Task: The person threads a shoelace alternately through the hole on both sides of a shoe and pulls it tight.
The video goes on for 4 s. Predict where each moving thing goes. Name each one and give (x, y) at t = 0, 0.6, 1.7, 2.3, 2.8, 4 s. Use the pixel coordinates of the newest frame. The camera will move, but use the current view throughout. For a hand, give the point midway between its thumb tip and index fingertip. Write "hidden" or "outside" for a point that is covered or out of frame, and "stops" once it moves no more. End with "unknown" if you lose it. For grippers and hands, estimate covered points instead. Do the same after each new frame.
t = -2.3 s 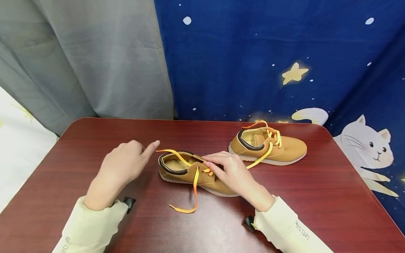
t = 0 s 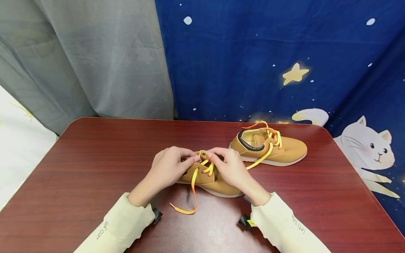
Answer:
right hand: (202, 155) (201, 154) (200, 152) (198, 142) (199, 149) unknown

